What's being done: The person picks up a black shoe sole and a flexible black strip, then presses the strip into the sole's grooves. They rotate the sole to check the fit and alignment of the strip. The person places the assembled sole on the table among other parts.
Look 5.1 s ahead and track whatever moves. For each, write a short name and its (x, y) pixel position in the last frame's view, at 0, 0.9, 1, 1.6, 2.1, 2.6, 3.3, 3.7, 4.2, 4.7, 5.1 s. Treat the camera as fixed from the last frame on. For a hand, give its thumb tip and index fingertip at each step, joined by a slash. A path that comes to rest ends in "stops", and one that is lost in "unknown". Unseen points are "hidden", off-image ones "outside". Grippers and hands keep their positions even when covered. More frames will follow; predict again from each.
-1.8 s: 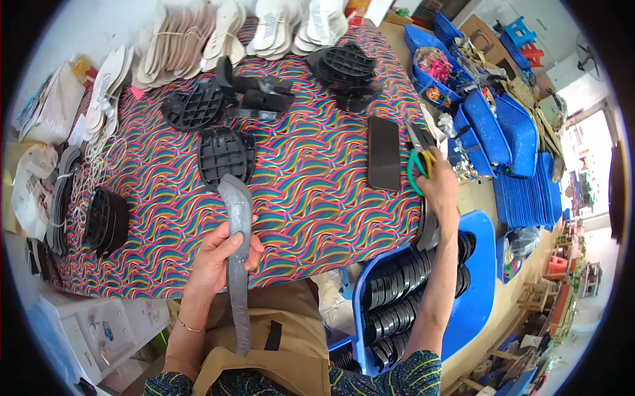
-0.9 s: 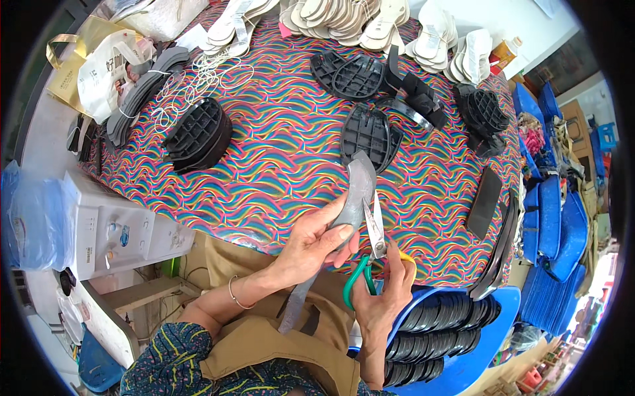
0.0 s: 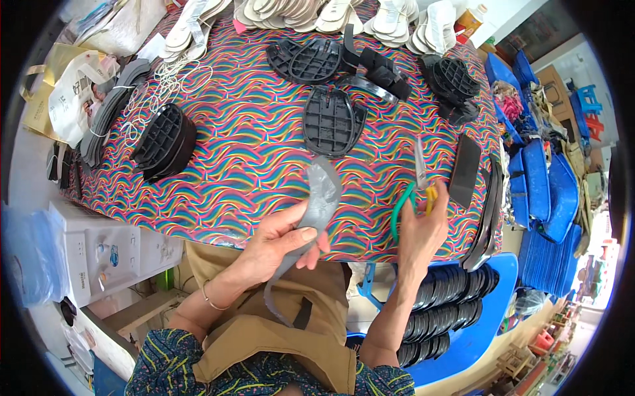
green and yellow scissors: (421, 186) (421, 160) stops
matte gray curved strip: (306, 238) (325, 215) (321, 226) (261, 171) (225, 177) (283, 199) (260, 204) (123, 195) (125, 136) (119, 139) (119, 139)
flexible black strip: (306, 238) (326, 214) (322, 225) (258, 173) (218, 178) (276, 207) (264, 237) (364, 211) (352, 227) (308, 242) (283, 212)
clear plastic backing film: (306, 238) (321, 189) (322, 196) (292, 245) hidden hidden hidden hidden hidden hidden hidden
left hand: (312, 230)/(330, 206) (322, 206)/(334, 180) (320, 206)/(335, 182) (236, 111)/(258, 121) (179, 95)/(220, 79) (262, 184)/(273, 141) (232, 178)/(255, 144) (100, 168)/(116, 142) (128, 110)/(134, 103) (236, 208)/(244, 172) (252, 171)/(257, 163)
right hand: (409, 200)/(436, 182) (334, 194)/(338, 193) (331, 201)/(336, 198) (314, 292)/(315, 290) (347, 291)/(351, 272) (277, 231)/(289, 194) (268, 203)/(267, 192) (371, 217)/(366, 221) (355, 239)/(350, 237) (321, 240)/(304, 252) (324, 275)/(294, 255)

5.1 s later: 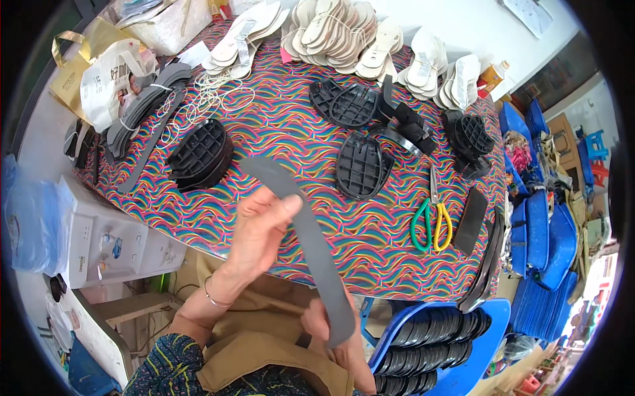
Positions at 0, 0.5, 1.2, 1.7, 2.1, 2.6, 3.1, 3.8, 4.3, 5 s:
flexible black strip: (314, 243) (350, 261) (430, 324) (367, 241) (369, 238) (372, 239) (374, 236) (380, 234) (466, 332) (349, 255)
black gridded shoe sole: (360, 166) (360, 166) (360, 166) (366, 166) (361, 160) (360, 140) (314, 124) (310, 224) (315, 229) (308, 233)
clear plastic backing film: hidden (365, 344) (392, 342) (343, 332) (338, 330) (341, 336) (340, 335) (336, 319) (335, 326) (326, 324)
left hand: (293, 203)/(298, 197) (333, 232)/(329, 229) (360, 200)/(369, 166) (360, 198)/(363, 166) (366, 193)/(367, 172) (353, 124)/(352, 136) (283, 129)/(292, 129) (316, 265)/(317, 235) (323, 228)/(313, 195) (310, 217)/(317, 209)
right hand: (340, 302)/(315, 282) (374, 296)/(353, 291) (448, 291)/(427, 281) (392, 184)/(386, 172) (390, 184)/(393, 174) (392, 183)/(393, 172) (396, 186)/(391, 175) (416, 186)/(422, 171) (471, 323)/(482, 309) (350, 236)/(344, 243)

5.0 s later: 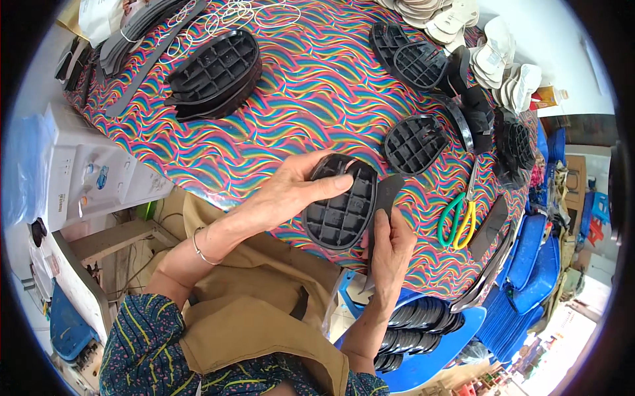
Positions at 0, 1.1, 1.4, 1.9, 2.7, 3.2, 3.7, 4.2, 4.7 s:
flexible black strip: (373, 233) (371, 225) (374, 231) (375, 246) (370, 249) (343, 259) (338, 261) (334, 280) (336, 278)
black gridded shoe sole: (340, 202) (343, 209) (350, 206) (360, 212) (330, 237) (319, 243) (326, 245) (327, 254) (332, 246)
clear plastic backing film: (331, 307) (333, 302) (330, 306) (329, 318) (339, 314) (340, 325) (347, 337) (357, 326) (364, 322)
left hand: (349, 185)/(356, 173) (353, 192)/(359, 185) (360, 185)/(367, 173) (363, 189)/(365, 176) (328, 235)/(329, 212) (313, 254)/(335, 218) (327, 268)/(342, 221) (312, 282)/(331, 228) (315, 283)/(320, 215)
right hand: (381, 213)/(371, 218) (373, 224)/(377, 198) (366, 244)/(360, 234) (365, 259)/(358, 246) (377, 258)/(393, 236) (358, 265)/(364, 251) (344, 267)/(354, 250) (351, 281)/(342, 278) (348, 290)/(358, 283)

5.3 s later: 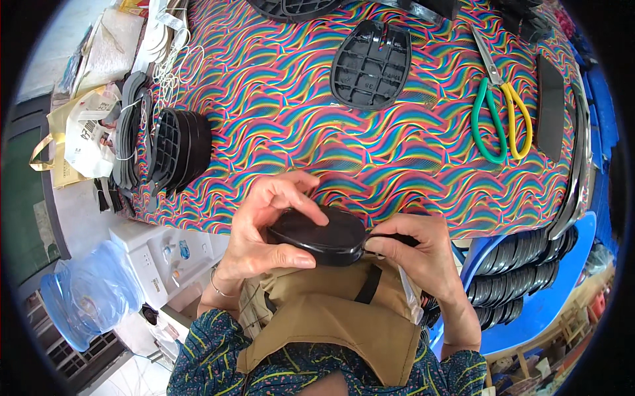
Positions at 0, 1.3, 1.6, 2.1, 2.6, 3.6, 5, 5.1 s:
flexible black strip: (342, 257) (331, 286) (307, 289) (298, 231) (307, 197) (345, 173) (374, 168) (387, 160)
black gridded shoe sole: (317, 235) (283, 292) (267, 307) (284, 283) (300, 266) (359, 227) (391, 241) (405, 233)
clear plastic backing film: (410, 294) (391, 350) (385, 345) hidden hidden (366, 322) (371, 329) (379, 321)
left hand: (318, 267)/(302, 192) (281, 290)/(305, 289) (274, 306)/(258, 285) (287, 270)/(245, 230) (298, 242)/(263, 192) (343, 217)/(314, 175) (357, 267)/(374, 144) (334, 241)/(379, 145)
right hand: (373, 244)/(373, 237) (391, 277)/(405, 246) (416, 287)/(424, 264) (373, 282)/(380, 263) (369, 264)/(379, 249) (397, 242)/(402, 200) (450, 199)/(431, 176) (464, 198)/(437, 197)

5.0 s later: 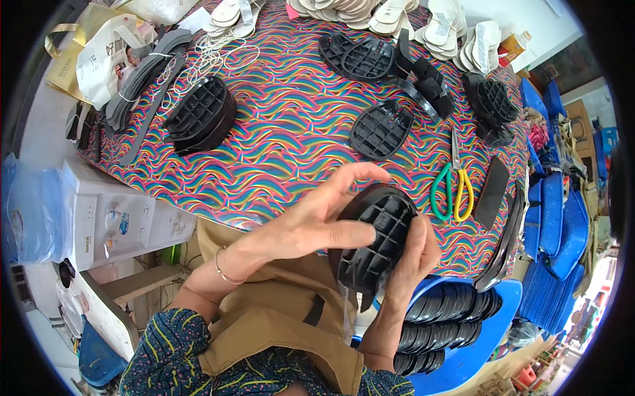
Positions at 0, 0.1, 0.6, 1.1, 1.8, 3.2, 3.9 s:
flexible black strip: (377, 189) (380, 190) (406, 187) (406, 190) (398, 199) (362, 209) (363, 188)
black gridded shoe sole: (375, 241) (380, 242) (398, 232) (396, 235) (388, 239) (348, 247) (349, 230)
left hand: (372, 235)/(384, 174) (362, 215)/(381, 178) (361, 216)/(377, 195) (367, 224)/(378, 196) (373, 214)/(374, 198) (363, 235)/(381, 187) (357, 216)/(364, 167)
right hand: (416, 222)/(403, 209) (426, 221)/(405, 222) (443, 230)/(435, 213) (439, 236)/(437, 218) (428, 237)/(419, 220) (383, 220)/(384, 203) (389, 216)/(391, 194)

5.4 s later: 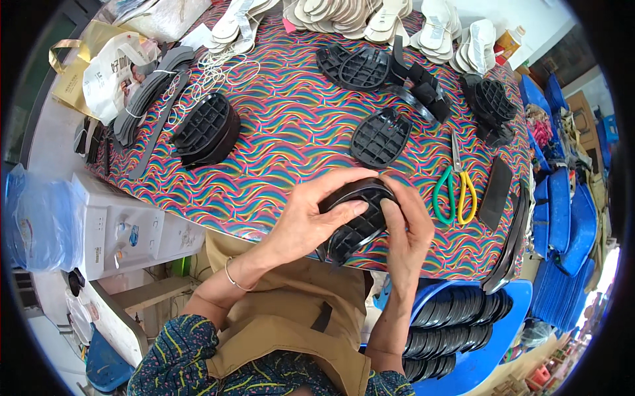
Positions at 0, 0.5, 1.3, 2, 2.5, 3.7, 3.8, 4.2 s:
flexible black strip: (363, 184) (377, 213) (353, 229) (353, 216) (368, 213) (375, 189) (383, 191) (368, 181)
black gridded shoe sole: (355, 220) (372, 256) (349, 228) (342, 214) (357, 214) (365, 206) (371, 208) (378, 206)
left hand: (361, 214)/(369, 169) (360, 271)/(373, 208) (341, 234)/(349, 183) (342, 221)/(333, 163) (344, 221)/(356, 196) (348, 194)/(335, 185) (354, 193)/(341, 178) (374, 205)/(373, 180)
right hand: (387, 202)/(388, 182) (404, 224)/(402, 210) (361, 243)/(373, 220) (351, 236)/(361, 204) (355, 225)/(370, 196) (377, 202)/(383, 184) (391, 200)/(395, 184) (406, 208)/(400, 194)

